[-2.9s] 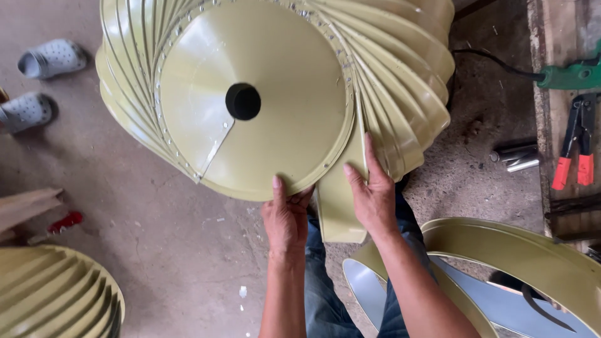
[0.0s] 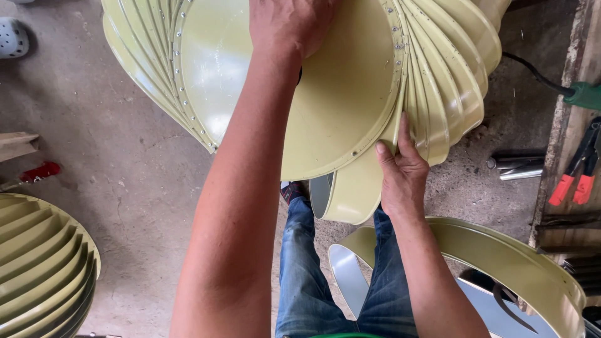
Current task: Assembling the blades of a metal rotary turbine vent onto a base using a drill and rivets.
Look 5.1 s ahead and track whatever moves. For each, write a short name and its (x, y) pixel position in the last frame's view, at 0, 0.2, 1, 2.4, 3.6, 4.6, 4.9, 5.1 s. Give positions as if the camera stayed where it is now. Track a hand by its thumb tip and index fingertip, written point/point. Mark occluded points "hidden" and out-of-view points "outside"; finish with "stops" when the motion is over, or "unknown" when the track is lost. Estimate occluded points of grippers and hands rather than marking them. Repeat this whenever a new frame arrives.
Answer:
olive metal turbine vent assembly: hidden (298, 64) (319, 54) (285, 62) (271, 69) (270, 74) stops
green electric drill: (586, 96) (586, 96) (586, 96) hidden (542, 111) (547, 109) (552, 108) (546, 112)
curved olive metal blade: (357, 186) (357, 189) (381, 169) (364, 170) (354, 165) stops
right hand: (379, 147)/(402, 116) (380, 151)/(397, 123) (539, 146)/(534, 143) unknown

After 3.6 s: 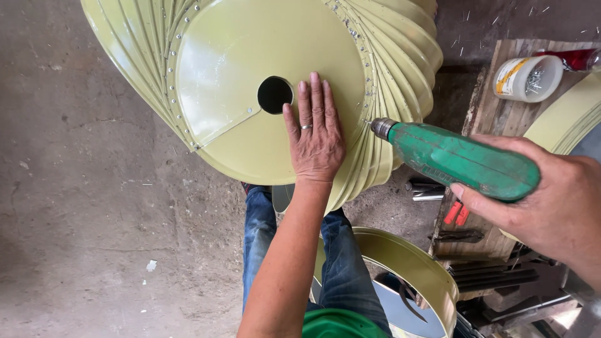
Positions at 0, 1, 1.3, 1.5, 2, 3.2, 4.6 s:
green electric drill: (462, 161) (467, 162) (470, 162) (466, 163) (441, 159) (444, 156) (437, 160)
curved olive metal blade: (336, 188) (338, 186) (339, 185) (338, 185) (339, 186) (285, 210) (285, 209)
right hand: (458, 191)/(476, 141) (457, 187)/(469, 136) (458, 189)/(467, 140) (456, 190)/(465, 140) (429, 191)/(439, 141) (431, 199)/(427, 140) (441, 212)/(424, 142)

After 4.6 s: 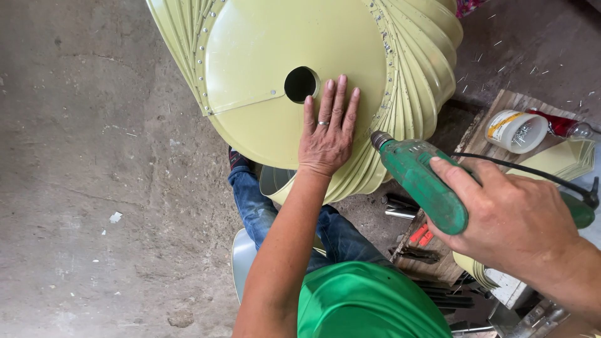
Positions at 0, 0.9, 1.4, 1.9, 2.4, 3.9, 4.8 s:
green electric drill: (425, 183) (423, 181) (423, 177) (419, 174) (474, 193) (449, 197) (426, 172)
curved olive metal blade: (284, 192) (284, 192) (284, 189) (280, 193) (278, 196) (334, 190) (280, 182)
right hand: (436, 225)/(439, 159) (433, 219)/(439, 159) (427, 216)/(436, 155) (425, 209)/(437, 155) (464, 220)/(480, 177) (442, 216)/(463, 190) (417, 194)/(446, 160)

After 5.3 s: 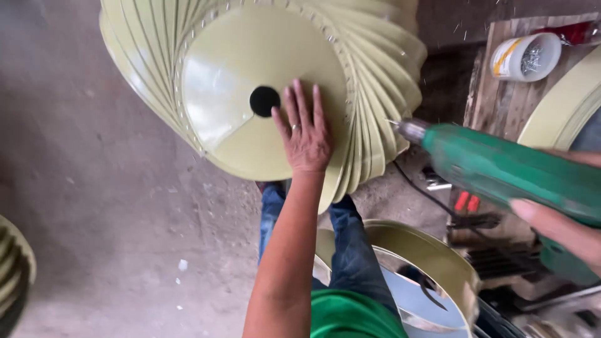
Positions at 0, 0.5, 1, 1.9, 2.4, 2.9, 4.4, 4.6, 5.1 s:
olive metal turbine vent assembly: (268, 90) (317, 83) (343, 76) (310, 77) (350, 94) (342, 90) (288, 98) (290, 98) (297, 95)
green electric drill: (516, 176) (502, 185) (505, 133) stops
curved olive metal blade: (331, 186) (336, 190) (324, 174) (279, 175) (365, 187) (371, 189) (310, 209) (311, 207) hidden
curved olive metal blade: hidden hidden hidden hidden hidden (384, 281) (334, 200) (338, 198) (333, 201)
left hand: (321, 110)/(315, 79) (314, 117)/(311, 89) (351, 31)/(339, 26) (278, 72)/(266, 64) (357, 119)/(351, 89) (366, 119)/(376, 99) (279, 175)/(287, 163) (275, 173)/(282, 157) (293, 186)/(288, 191)
right hand: (512, 205)/(511, 164) (550, 196)/(528, 180) (548, 149)/(531, 139) (535, 224)/(522, 211) unknown

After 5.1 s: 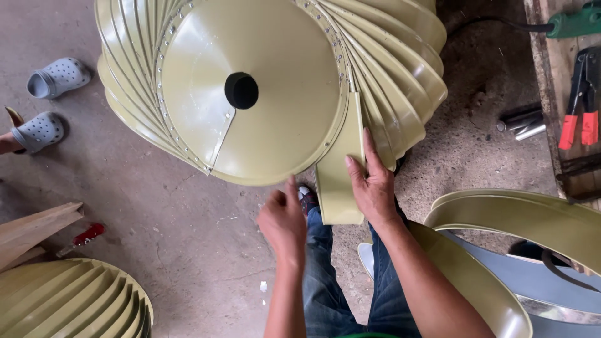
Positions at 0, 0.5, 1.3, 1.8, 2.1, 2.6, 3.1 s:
olive metal turbine vent assembly: (258, 83) (258, 83) (252, 90) (253, 88) (251, 94) (251, 92) (253, 88)
curved olive metal blade: (341, 174) (348, 167) (349, 160) (349, 163) (347, 160) (375, 153) (348, 159)
left hand: (292, 171)/(297, 181) (338, 117)/(338, 102) (192, 175)/(201, 152) (284, 158)/(291, 146) (285, 160)/(288, 147) (284, 158)/(284, 149) (282, 159)/(281, 146)
right hand: (346, 159)/(367, 128) (352, 159)/(366, 139) (355, 146)/(371, 124) (349, 144)/(368, 110) (350, 144)/(364, 110) (381, 158)/(395, 128) (353, 146)/(369, 114)

